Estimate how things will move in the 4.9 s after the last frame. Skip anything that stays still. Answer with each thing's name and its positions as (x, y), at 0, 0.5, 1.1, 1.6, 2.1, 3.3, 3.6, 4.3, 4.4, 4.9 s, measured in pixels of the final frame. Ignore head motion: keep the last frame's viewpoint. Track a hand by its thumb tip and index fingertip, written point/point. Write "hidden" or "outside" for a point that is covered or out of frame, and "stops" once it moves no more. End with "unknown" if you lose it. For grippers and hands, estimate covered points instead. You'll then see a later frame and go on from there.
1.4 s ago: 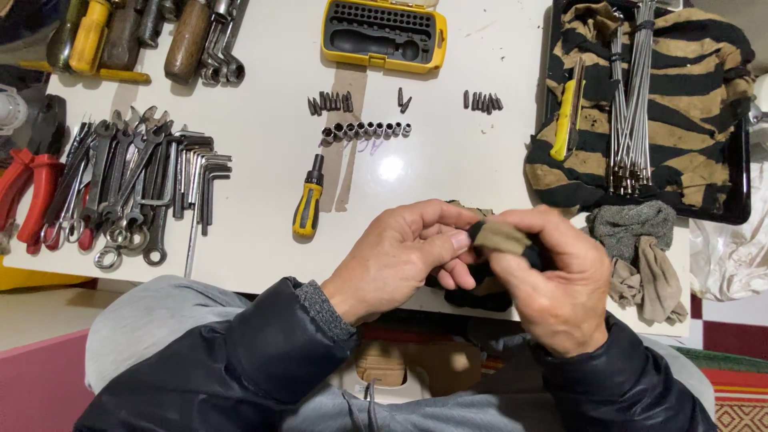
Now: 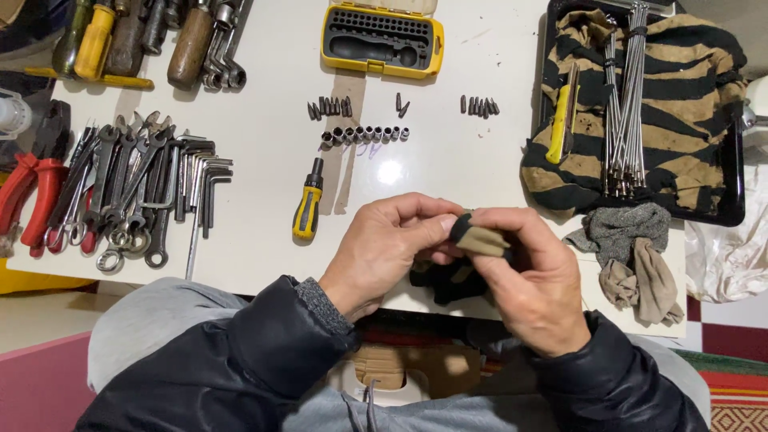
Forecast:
black and tan striped rag: (470, 252) (482, 245) (484, 241) (478, 260) (469, 257) (464, 254) (478, 245) (472, 256) (469, 258) (476, 257)
left hand: (453, 223)/(463, 214) (451, 220)/(450, 234) (450, 219)/(449, 235) (456, 238)/(453, 239) (454, 236)/(457, 249) (451, 244)/(447, 262) (454, 232)/(448, 248) (455, 232)/(447, 251) (451, 238)/(448, 254) (459, 244)/(456, 257)
right hand: (475, 246)/(475, 222) (508, 229)/(512, 213) (504, 225)/(501, 201) (482, 241)/(480, 224) (482, 247)/(464, 224) (501, 274)/(466, 237) (507, 228)/(500, 203) (489, 245)/(475, 215) (482, 254)/(461, 226) (483, 253)/(475, 227)

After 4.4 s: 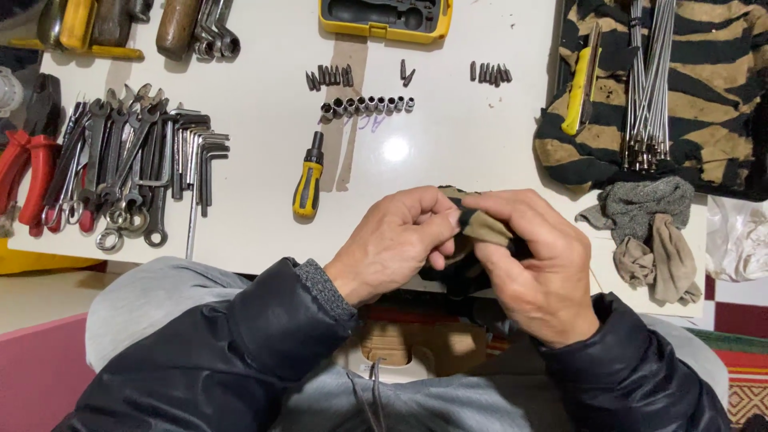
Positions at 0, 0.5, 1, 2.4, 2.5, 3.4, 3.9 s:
black and tan striped rag: (476, 238) (483, 237) (492, 226) (493, 226) (488, 229) (491, 228) (494, 225)
left hand: (458, 217)/(454, 234) (466, 223)/(463, 236) (465, 219)/(456, 240) (469, 212)/(463, 240) (472, 213)/(466, 239) (469, 220)/(472, 235) (468, 221)/(477, 242)
right hand: (490, 233)/(468, 204) (492, 233)/(483, 205) (522, 203)/(527, 182) (521, 201)/(528, 175) (498, 215)/(498, 195) (512, 206)/(517, 179) (520, 204)/(525, 177)

